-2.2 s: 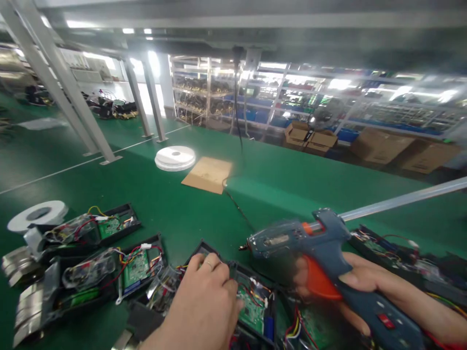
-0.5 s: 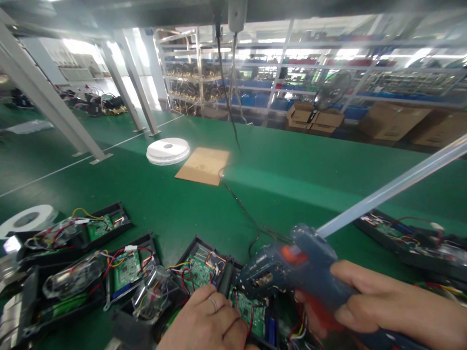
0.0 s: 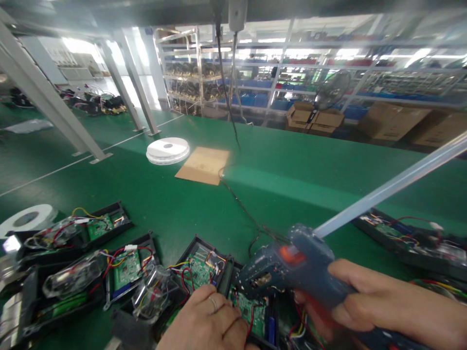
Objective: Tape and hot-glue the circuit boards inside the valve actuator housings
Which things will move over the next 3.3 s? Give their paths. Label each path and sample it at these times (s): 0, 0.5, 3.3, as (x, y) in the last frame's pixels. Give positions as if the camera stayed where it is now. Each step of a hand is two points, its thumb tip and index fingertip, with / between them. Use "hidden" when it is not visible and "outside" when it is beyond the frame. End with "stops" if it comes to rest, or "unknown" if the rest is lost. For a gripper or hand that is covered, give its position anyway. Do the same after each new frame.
blue hot glue gun: (302, 267) (306, 270) outside
black valve actuator housing with circuit board: (298, 332) (298, 332) (354, 339)
left hand: (256, 340)/(247, 323) (260, 345)/(248, 326) outside/(321, 317)
right hand: (333, 317)/(311, 306) (336, 320)/(314, 311) outside

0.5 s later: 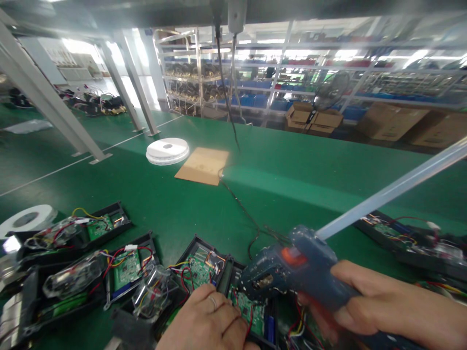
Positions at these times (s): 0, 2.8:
blue hot glue gun: (304, 269) outside
black valve actuator housing with circuit board: (299, 332) (351, 336)
left hand: (259, 343)/(247, 325) outside/(320, 315)
right hand: (334, 318)/(312, 310) outside

